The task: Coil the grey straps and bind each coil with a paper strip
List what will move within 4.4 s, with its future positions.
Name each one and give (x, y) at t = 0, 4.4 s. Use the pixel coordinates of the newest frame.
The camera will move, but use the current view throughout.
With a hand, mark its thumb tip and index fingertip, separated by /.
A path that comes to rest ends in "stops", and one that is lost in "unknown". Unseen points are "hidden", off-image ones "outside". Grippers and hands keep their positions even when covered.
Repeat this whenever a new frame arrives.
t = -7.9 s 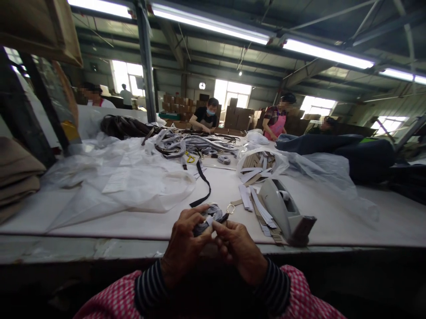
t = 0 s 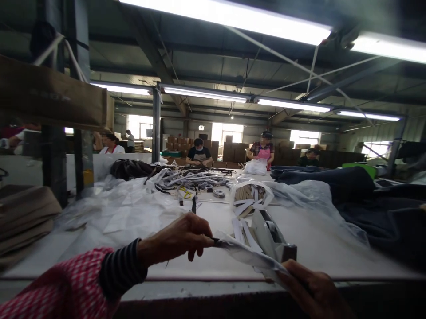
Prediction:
grey strap with metal clasp: (250, 256) (225, 268)
left hand: (214, 243)/(210, 248) (199, 306)/(198, 309)

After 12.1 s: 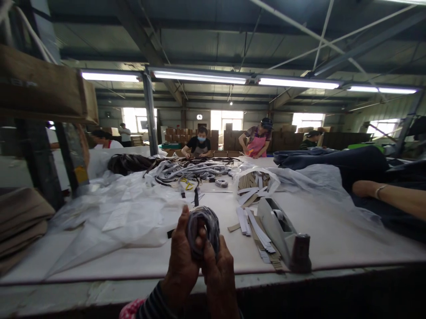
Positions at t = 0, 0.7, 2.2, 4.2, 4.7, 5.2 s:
grey strap with metal clasp: (203, 232) (189, 248) (200, 245) (188, 241) (205, 236) (210, 240)
paper strip: hidden hidden hidden hidden (223, 255) (218, 245)
left hand: (191, 205)/(200, 223) (201, 237)/(197, 246) (202, 266)/(203, 258) (191, 230)/(192, 242) (204, 225)/(210, 228) (209, 231)/(212, 238)
right hand: (204, 237)/(204, 235) (211, 244)/(203, 239) (206, 259)/(204, 255) unknown

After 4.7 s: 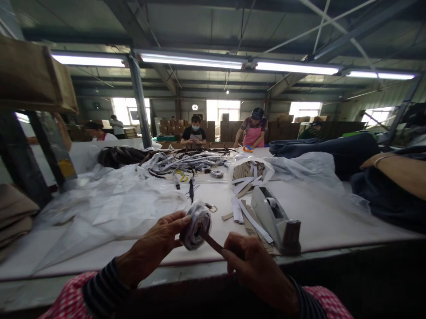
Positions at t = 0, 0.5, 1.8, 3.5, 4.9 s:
grey strap with metal clasp: (196, 226) (201, 229) (197, 237) (187, 241) (198, 230)
paper strip: (214, 244) (209, 234) (199, 242) hidden (204, 230)
left hand: (194, 216)/(201, 219) (200, 222)/(203, 227) (199, 246)/(202, 238) (195, 245)/(194, 248) (205, 230)/(203, 233)
right hand: (220, 248)/(228, 263) (207, 234)/(208, 245) (205, 246)/(202, 252) (198, 237)/(196, 242) (288, 214)/(291, 222)

